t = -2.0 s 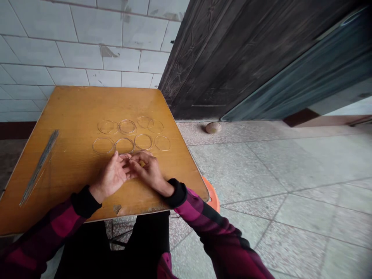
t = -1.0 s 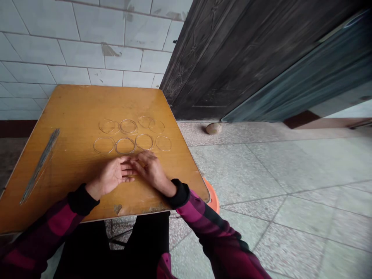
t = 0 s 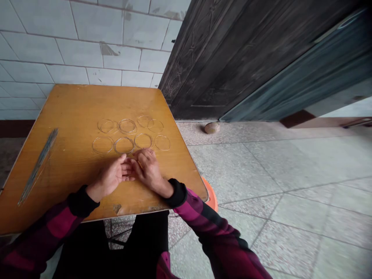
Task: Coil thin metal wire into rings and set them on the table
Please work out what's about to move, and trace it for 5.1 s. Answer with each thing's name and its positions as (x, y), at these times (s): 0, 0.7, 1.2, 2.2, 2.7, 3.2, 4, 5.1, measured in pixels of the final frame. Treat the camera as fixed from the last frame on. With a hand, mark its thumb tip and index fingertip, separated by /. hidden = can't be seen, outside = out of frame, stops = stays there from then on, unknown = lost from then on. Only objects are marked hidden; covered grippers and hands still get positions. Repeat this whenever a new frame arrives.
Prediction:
thin metal wire ring: (126, 165) (125, 163) (127, 163) (128, 173) (132, 171) (144, 160) (161, 143) (161, 143)
left hand: (126, 155)/(132, 162) (120, 151)/(130, 154) (124, 157)/(124, 159) (126, 163)/(128, 164) (127, 165)/(129, 162) (125, 163)/(127, 165) (62, 160)/(65, 158) unknown
right hand: (134, 159)/(132, 162) (135, 155)/(138, 160) (136, 161)/(134, 154) (132, 162)/(130, 164) (139, 158)/(137, 161) unknown

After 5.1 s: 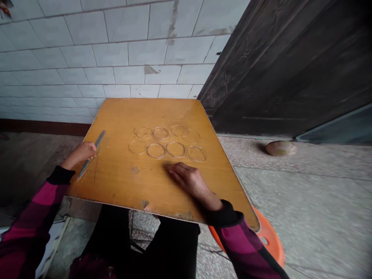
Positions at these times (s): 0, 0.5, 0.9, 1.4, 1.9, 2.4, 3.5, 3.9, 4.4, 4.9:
thin metal wire: hidden (152, 152) (141, 147) (165, 163) (164, 168) (160, 171) (156, 180) (157, 179) (163, 182) (166, 165)
right hand: (171, 171)/(167, 171) (165, 173)/(154, 164) (179, 180)/(171, 176) (196, 153)/(189, 171) (178, 157)/(179, 171) (166, 161)/(172, 173) (162, 172)/(171, 181) (162, 170)/(164, 175) (162, 172)/(166, 177) (155, 179)/(163, 147)

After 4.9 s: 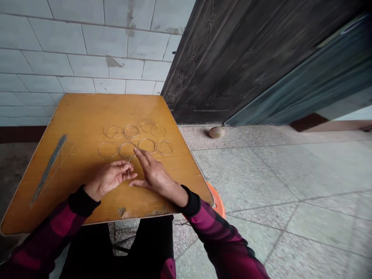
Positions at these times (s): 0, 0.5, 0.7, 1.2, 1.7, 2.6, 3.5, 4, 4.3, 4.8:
right hand: (128, 184)/(133, 149) (131, 182)/(130, 157) (130, 181)/(135, 147) (127, 173)/(137, 144) (136, 191)/(144, 140) (138, 193)/(145, 142) (154, 175)/(136, 150) (151, 162)/(135, 155) (150, 162)/(134, 154) (133, 185)/(136, 146)

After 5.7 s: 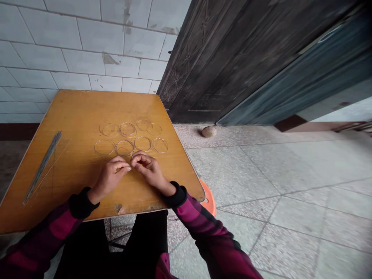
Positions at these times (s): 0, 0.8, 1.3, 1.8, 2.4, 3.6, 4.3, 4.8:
left hand: (131, 169)/(133, 170) (130, 170)/(128, 150) (130, 170)/(128, 149) (130, 169)/(127, 147) (128, 167)/(125, 146) (122, 154)/(130, 161) (118, 151)/(132, 156) (117, 150)/(127, 156)
right hand: (132, 163)/(133, 167) (136, 159)/(137, 161) (138, 157)/(136, 159) (133, 163)/(133, 155) (135, 158)/(135, 155) (135, 157)/(136, 161) (131, 161)/(133, 167) (129, 161)/(130, 166)

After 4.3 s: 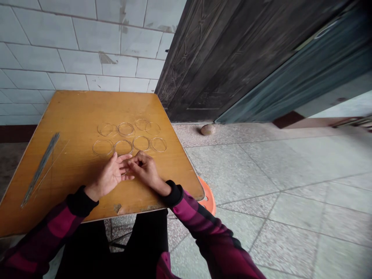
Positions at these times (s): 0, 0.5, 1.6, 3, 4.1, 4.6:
thin metal wire: (124, 165) (122, 164) (124, 168) (158, 146) stops
left hand: (116, 151)/(130, 156) (115, 150)/(126, 156) (133, 184)/(130, 152) (112, 153)/(114, 159) (120, 162)/(118, 167) (108, 165)/(108, 164)
right hand: (129, 161)/(132, 166) (127, 161)/(129, 166) (128, 164)/(131, 166) (162, 142)/(164, 146) (174, 139)/(172, 139) (167, 172)/(165, 171)

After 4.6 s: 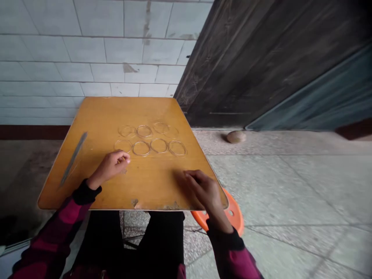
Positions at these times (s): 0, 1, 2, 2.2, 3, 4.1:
thin metal wire: hidden hidden (140, 155) (138, 148) (145, 152) (146, 163)
right hand: (186, 174)/(184, 175) (178, 190)/(175, 189) (159, 181)/(154, 176) (170, 174)/(164, 167) (166, 136)/(164, 140) (157, 141)/(158, 152)

